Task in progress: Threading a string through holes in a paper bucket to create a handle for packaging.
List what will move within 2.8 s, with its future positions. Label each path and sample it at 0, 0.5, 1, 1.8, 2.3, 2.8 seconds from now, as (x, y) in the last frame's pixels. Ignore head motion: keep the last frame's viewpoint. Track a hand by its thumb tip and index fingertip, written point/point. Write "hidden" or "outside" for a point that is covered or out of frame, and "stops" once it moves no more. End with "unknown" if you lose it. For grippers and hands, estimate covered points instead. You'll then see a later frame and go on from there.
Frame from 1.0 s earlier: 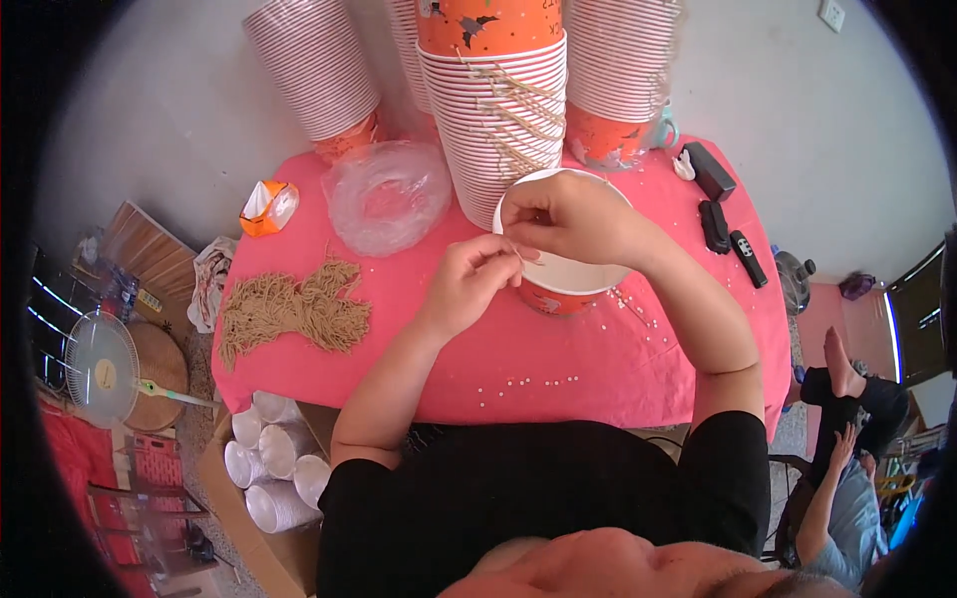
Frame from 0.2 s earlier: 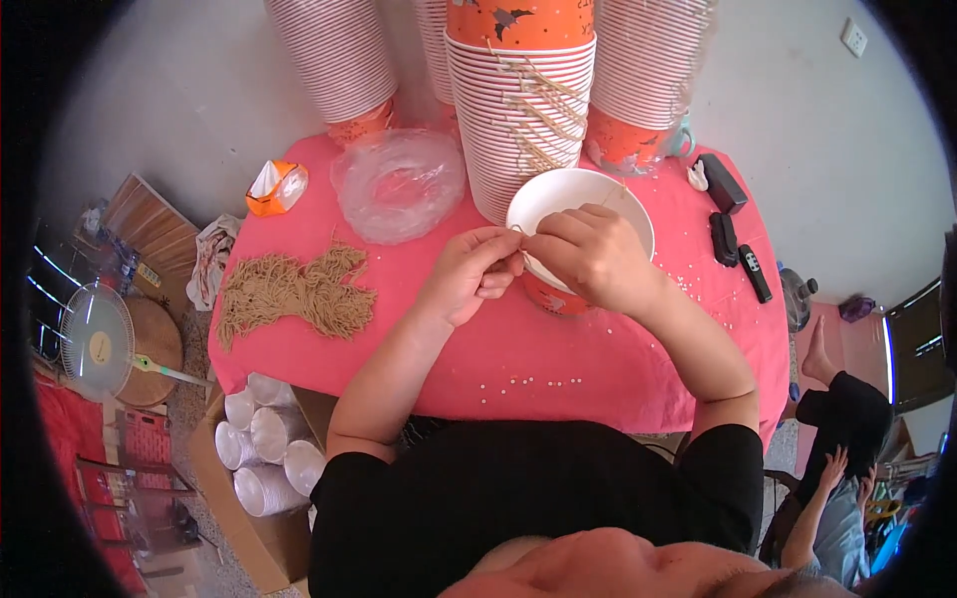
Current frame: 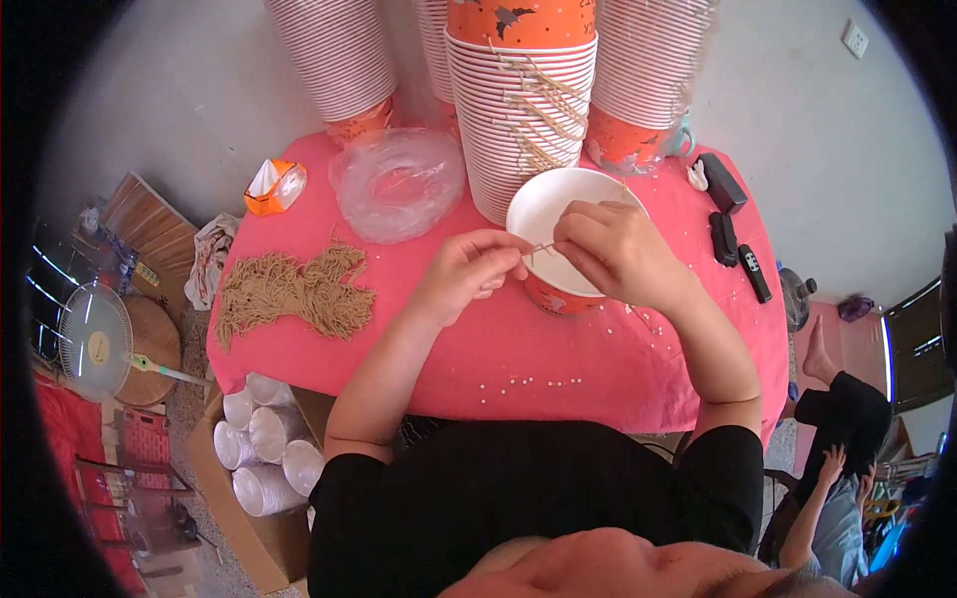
tan twine string: (543, 248) (532, 255) (525, 255) (520, 258) (513, 256) (524, 252)
left hand: (512, 251)/(528, 248) (521, 259)/(528, 256) (522, 262)/(523, 257) (520, 261)/(515, 258) (502, 246)/(502, 245) (498, 249)/(508, 250)
right hand: (565, 252)/(565, 241) (542, 254)/(549, 249) (538, 260)/(543, 253) (523, 255)/(542, 283) (521, 259)/(520, 243) (532, 258)/(522, 249)

